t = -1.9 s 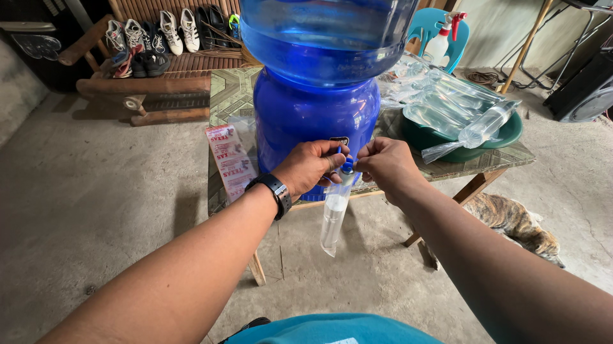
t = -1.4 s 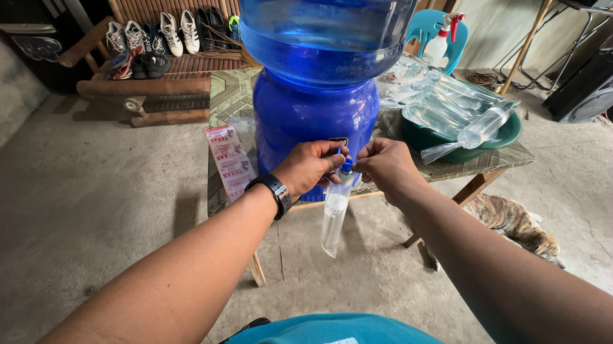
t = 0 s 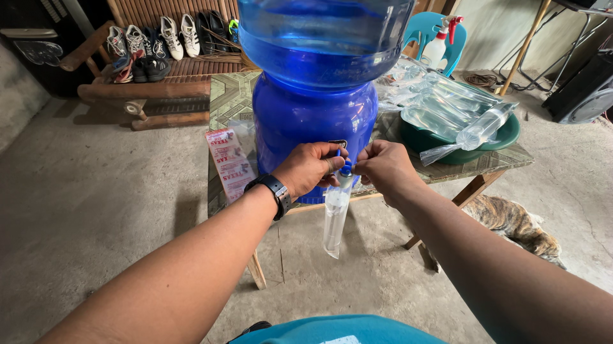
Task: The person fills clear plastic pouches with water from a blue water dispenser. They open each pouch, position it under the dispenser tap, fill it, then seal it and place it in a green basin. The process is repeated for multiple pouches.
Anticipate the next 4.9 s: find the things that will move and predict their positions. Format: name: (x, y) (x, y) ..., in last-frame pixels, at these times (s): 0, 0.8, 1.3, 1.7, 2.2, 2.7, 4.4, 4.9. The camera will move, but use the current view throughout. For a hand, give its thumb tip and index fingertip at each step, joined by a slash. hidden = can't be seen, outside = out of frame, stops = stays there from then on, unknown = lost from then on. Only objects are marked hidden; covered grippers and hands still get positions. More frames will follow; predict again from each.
clear plastic pouch: (335, 217) (337, 218) (336, 217) (338, 217) (339, 224) (341, 235) (419, 102) (423, 102)
blue dispenser tap handle: (345, 165) (345, 166) (345, 164) (354, 157) (349, 159) stops
left hand: (344, 159)/(348, 157) (345, 160)/(351, 156) (347, 161)/(350, 157) (361, 166)/(356, 158) (325, 158)/(316, 162) (346, 219)/(347, 211) outside outside
right hand: (351, 167)/(361, 163) (352, 167)/(361, 163) (352, 166)/(360, 163) (350, 163)/(363, 164) (357, 182)/(368, 178) (362, 200)/(372, 196) outside (481, 2)/(477, 9)

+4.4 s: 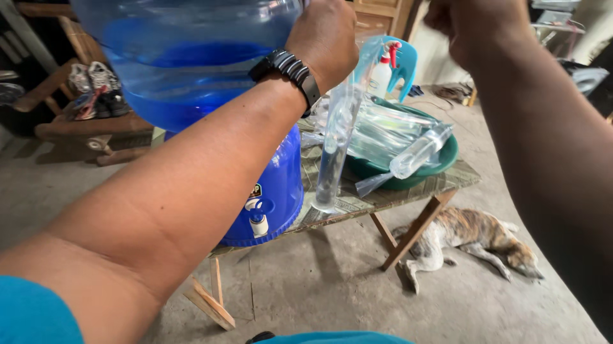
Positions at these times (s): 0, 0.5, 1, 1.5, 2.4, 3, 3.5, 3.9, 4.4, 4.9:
left hand: (344, 36)/(343, 35) (359, 12)/(352, 5) (357, 50)/(339, 50) (349, 31)/(344, 38) (374, 34)/(365, 35) (364, 35)/(358, 37) (365, 29)/(354, 37) (339, 44)/(347, 68) (374, 84)/(372, 74) (358, 78)/(358, 79)
right hand: outside/(420, 2) (373, 39)/(374, 46) (367, 43)/(368, 49) (364, 50)/(357, 54) (352, 55)/(348, 70) (350, 58)/(345, 63) (350, 60)/(346, 62) (354, 47)/(349, 57) (348, 45)/(347, 55) (352, 45)/(352, 53)

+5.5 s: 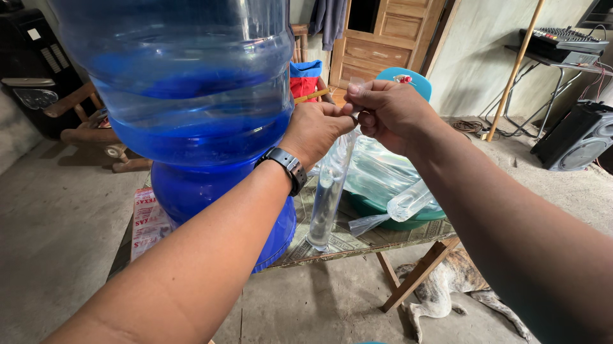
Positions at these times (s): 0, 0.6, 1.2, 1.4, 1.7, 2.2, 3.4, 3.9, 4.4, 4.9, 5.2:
clear plastic pouch: (329, 189) (332, 189) (367, 183) (377, 184) (383, 184) (423, 179) (395, 185) (370, 182) (383, 201) (356, 198) (383, 212)
left hand: (353, 122)/(351, 121) (359, 126)/(353, 128) (397, 105)/(392, 104) (410, 101)/(406, 101) (427, 97)/(424, 100) (477, 14)/(493, 25) (408, 27)/(398, 48) (386, 46)/(387, 61) (418, 70)/(423, 86) (385, 94)/(387, 106) (413, 77)/(419, 95)
right hand: (354, 86)/(353, 95) (370, 79)/(371, 94) (425, 59)/(409, 73) (450, 60)/(434, 67) (482, 72)/(466, 87) (451, 152)/(379, 162) (448, 130)/(359, 158) (342, 157)/(352, 143) (434, 159)/(357, 169) (369, 185)/(350, 165) (419, 178)/(353, 182)

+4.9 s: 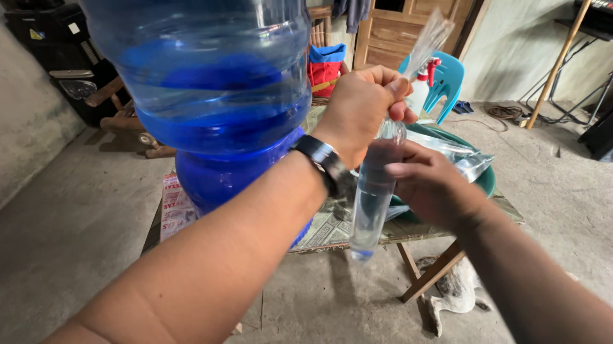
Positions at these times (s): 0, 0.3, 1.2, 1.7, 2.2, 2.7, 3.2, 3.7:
clear plastic pouch: (376, 186) (404, 201) (354, 176) (345, 180) (340, 182) (343, 179) (345, 176) hidden
left hand: (410, 77)/(412, 90) (441, 59)/(448, 78) (380, 73)/(384, 85) (365, 98)/(369, 108) (365, 117)/(366, 124) (365, 128)/(358, 131) (368, 115)/(368, 112) (418, 11)/(415, 14)
right hand: (390, 174)/(371, 153) (444, 166)/(373, 170) (346, 169)/(349, 137) (349, 157)/(368, 129) (371, 123)/(369, 113) (376, 114)/(379, 109) (395, 126)/(397, 135) (464, 20)/(463, 23)

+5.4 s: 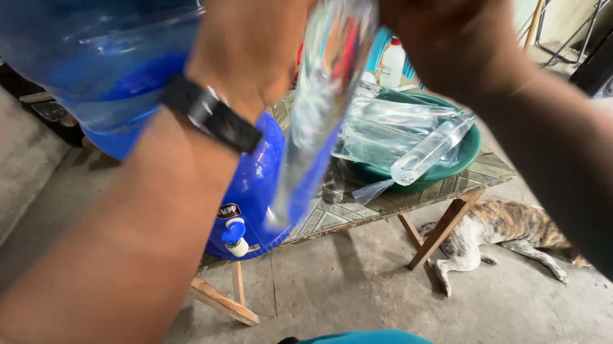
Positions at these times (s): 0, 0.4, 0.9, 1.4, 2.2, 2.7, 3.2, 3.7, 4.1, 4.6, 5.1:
clear plastic pouch: (319, 110) (340, 155) (325, 167) (326, 168) (326, 170) (335, 178) (330, 169) stops
left hand: (342, 1)/(351, 5) (326, 83)/(331, 82) (321, 100)/(321, 103) (330, 106)/(335, 110) (332, 100)/(334, 103) (335, 101)/(334, 104) (337, 96)/(335, 101) (333, 103)/(335, 106) (343, 104)/(341, 107) (329, 95)/(327, 98) (334, 85)/(332, 90)
right hand: (371, 18)/(366, 29) (337, 93)/(337, 93) (335, 106)/(335, 111) (339, 102)/(339, 100) (338, 115)/(342, 109) (339, 109)/(334, 110) (335, 101)/(336, 103) (342, 104)/(341, 105) (344, 101)/(344, 109) (341, 102)/(343, 103) (336, 106)/(351, 104)

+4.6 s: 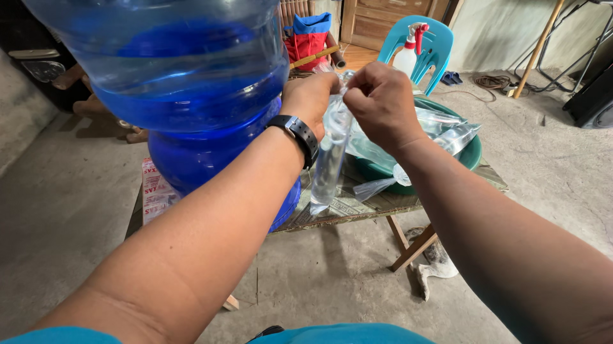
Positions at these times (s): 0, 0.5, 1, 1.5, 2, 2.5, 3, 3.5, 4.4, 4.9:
clear plastic pouch: (330, 157) (335, 155) (320, 146) (323, 150) (333, 157) (330, 162) (331, 156) (337, 157) (335, 151) (338, 131)
left hand: (338, 81)/(336, 84) (345, 71)/(342, 76) (313, 73)/(313, 83) (317, 75)/(317, 80) (329, 96)/(328, 96) (331, 108)/(325, 112) (327, 94)/(328, 105) (335, 96)/(330, 98) (333, 99)/(328, 97) (335, 50)/(330, 60)
right hand: (351, 88)/(353, 90) (345, 92)/(360, 92) (326, 87)/(329, 91) (321, 88)/(330, 99) (334, 92)/(339, 105) (332, 99)/(340, 101) (332, 89)/(347, 94) (343, 76)/(356, 80) (345, 39)/(368, 48) (369, 79)/(354, 90)

